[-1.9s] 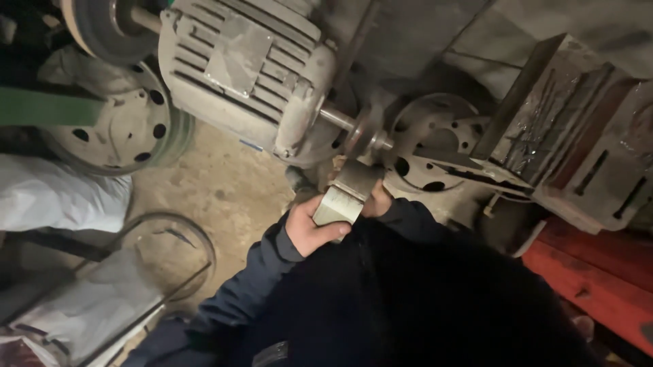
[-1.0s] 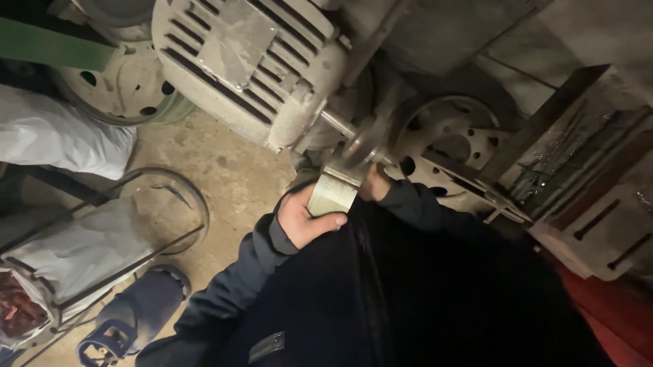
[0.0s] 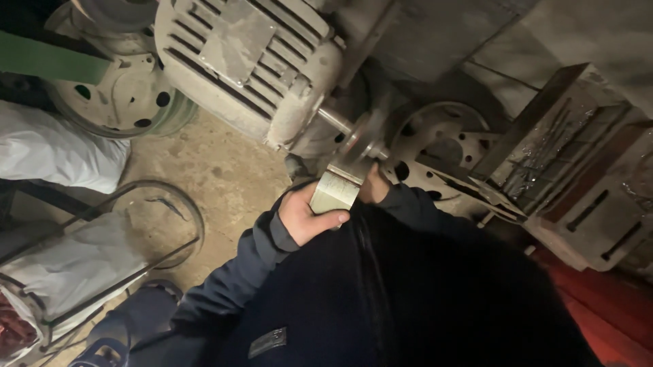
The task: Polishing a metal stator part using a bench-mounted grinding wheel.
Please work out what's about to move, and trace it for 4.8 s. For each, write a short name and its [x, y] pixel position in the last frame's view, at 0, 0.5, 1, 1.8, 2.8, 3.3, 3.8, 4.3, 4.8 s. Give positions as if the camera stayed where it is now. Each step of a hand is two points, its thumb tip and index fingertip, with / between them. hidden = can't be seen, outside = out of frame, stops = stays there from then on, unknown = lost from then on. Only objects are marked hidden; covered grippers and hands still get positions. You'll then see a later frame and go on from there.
ring-shaped metal stator core: [339, 186] [336, 182] [330, 179] [343, 180] [338, 174] [346, 176] [335, 172] [333, 173] [348, 179]
left hand: [345, 217]/[344, 195] [343, 211]/[338, 190] [335, 207]/[330, 188] [351, 209]/[345, 189] [346, 202]/[339, 184] [357, 203]/[346, 186] [344, 197]/[337, 181] [342, 198]/[336, 182] [356, 211]/[349, 193]
right hand: [378, 163]/[337, 158] [372, 158]/[332, 160] [363, 154]/[333, 156] [377, 157]/[343, 157] [371, 151]/[336, 150] [380, 155]/[347, 156] [368, 151]/[337, 154] [364, 154]/[336, 157] [382, 157]/[341, 156]

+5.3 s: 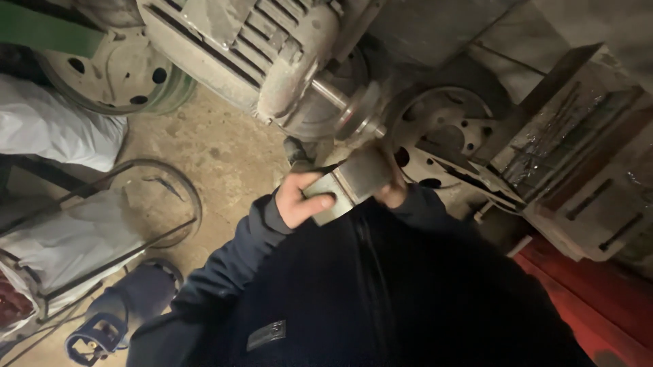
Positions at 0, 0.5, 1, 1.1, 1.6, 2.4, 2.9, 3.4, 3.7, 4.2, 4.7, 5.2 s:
ring-shaped metal stator core: [347, 185] [335, 195] [326, 183] [323, 180] [320, 173] [321, 169] [322, 170] [323, 170] [324, 169] [323, 197] [315, 213] [314, 204]
left hand: [332, 201]/[335, 191] [313, 154]/[306, 182] [302, 154]/[316, 151] [300, 168]/[313, 148] [303, 162]/[316, 142] [306, 147]/[319, 134] [307, 143]/[317, 136] [307, 135]/[318, 133] [308, 141]/[318, 134] [296, 222]/[304, 170] [263, 197]/[296, 184] [294, 223]/[300, 212]
right hand: [381, 188]/[371, 137] [368, 231]/[359, 169] [353, 209]/[349, 162] [354, 204]/[354, 157] [350, 196]/[350, 156] [352, 184]/[345, 155] [353, 180]/[345, 159] [355, 174]/[345, 161] [357, 177]/[351, 147] [355, 227]/[359, 176] [345, 237]/[341, 184] [343, 209]/[330, 149]

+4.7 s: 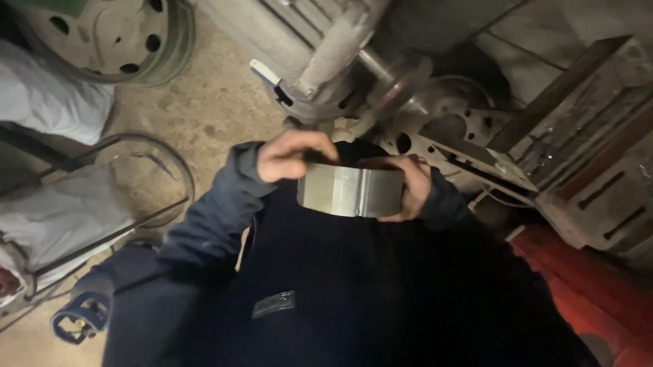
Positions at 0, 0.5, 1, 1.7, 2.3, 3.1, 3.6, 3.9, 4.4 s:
ring-shaped metal stator core: [350, 191] [348, 181] [355, 164] [357, 148] [343, 141] [360, 146] [372, 151] [363, 145] [342, 135]
left hand: [304, 171]/[333, 160] [329, 200]/[332, 189] [360, 181]/[359, 162] [363, 163]/[362, 144] [351, 154]/[349, 137] [369, 155]/[365, 137] [381, 157]/[371, 138] [371, 153]/[365, 137] [349, 143]/[346, 128]
right hand: [375, 216]/[375, 162] [379, 188]/[363, 126] [394, 150]/[356, 122] [394, 133]/[365, 118] [378, 126]/[357, 115] [399, 127]/[362, 119] [408, 132]/[365, 120] [400, 124]/[360, 116] [376, 114]/[346, 105]

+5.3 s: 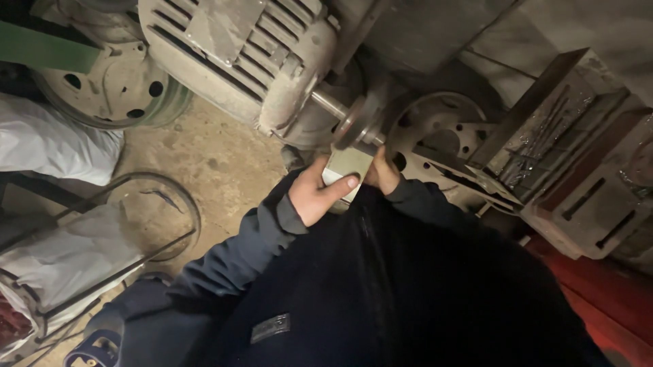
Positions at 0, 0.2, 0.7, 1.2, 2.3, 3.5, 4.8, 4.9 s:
ring-shaped metal stator core: [348, 170] [353, 169] [336, 163] [327, 160] [333, 160] [357, 189] [325, 174] [322, 172]
left hand: [353, 181]/[348, 165] [358, 180]/[351, 161] [341, 170]/[339, 150] [336, 172]/[332, 150] [344, 176]/[338, 150] [357, 196]/[362, 183] [329, 185]/[333, 168] [326, 183]/[331, 167]
right hand: [383, 146]/[351, 144] [389, 146]/[351, 140] [368, 145]/[352, 145] [358, 140]/[343, 144] [363, 144]/[351, 138] [352, 168]/[355, 143] [336, 148]/[338, 133] [335, 150]/[338, 134]

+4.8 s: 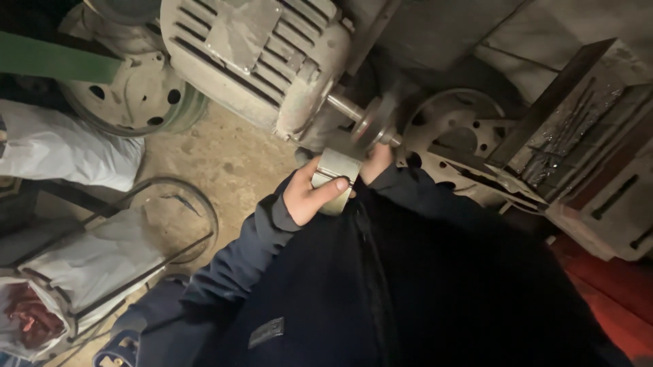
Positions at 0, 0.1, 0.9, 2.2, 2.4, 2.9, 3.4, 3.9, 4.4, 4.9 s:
ring-shaped metal stator core: [339, 173] [336, 172] [352, 178] [343, 173] [334, 172] [361, 175] [345, 169] [350, 173] [355, 173] [346, 165]
left hand: [343, 184]/[347, 167] [341, 182]/[345, 166] [358, 188]/[361, 171] [348, 181]/[351, 164] [337, 181]/[340, 163] [368, 183]/[367, 167] [348, 174]/[352, 159] [352, 178]/[355, 160] [358, 176]/[360, 158] [346, 168]/[349, 155]
right hand: [349, 147]/[351, 131] [349, 149]/[351, 133] [358, 156]/[359, 142] [354, 149]/[355, 137] [348, 141]/[347, 130] [367, 153]/[363, 144] [355, 148]/[358, 138] [375, 141]/[365, 136] [365, 151]/[365, 140] [358, 140]/[360, 130]

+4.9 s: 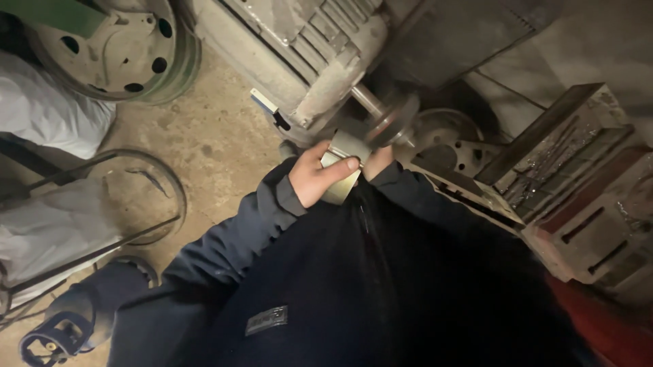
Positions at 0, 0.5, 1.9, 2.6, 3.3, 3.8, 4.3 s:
ring-shaped metal stator core: [345, 162] [363, 174] [366, 176] [364, 178] [365, 172] [353, 174] [342, 167]
left hand: [352, 163]/[354, 151] [376, 176]/[376, 161] [378, 183]/[375, 165] [370, 192]/[366, 166] [376, 177]/[370, 157] [359, 188]/[360, 164] [353, 165]/[357, 158]
right hand: [356, 140]/[359, 130] [370, 155]/[370, 147] [374, 147]/[366, 139] [367, 152]/[364, 140] [394, 135]/[366, 135] [364, 149]/[357, 144] [358, 152]/[358, 144]

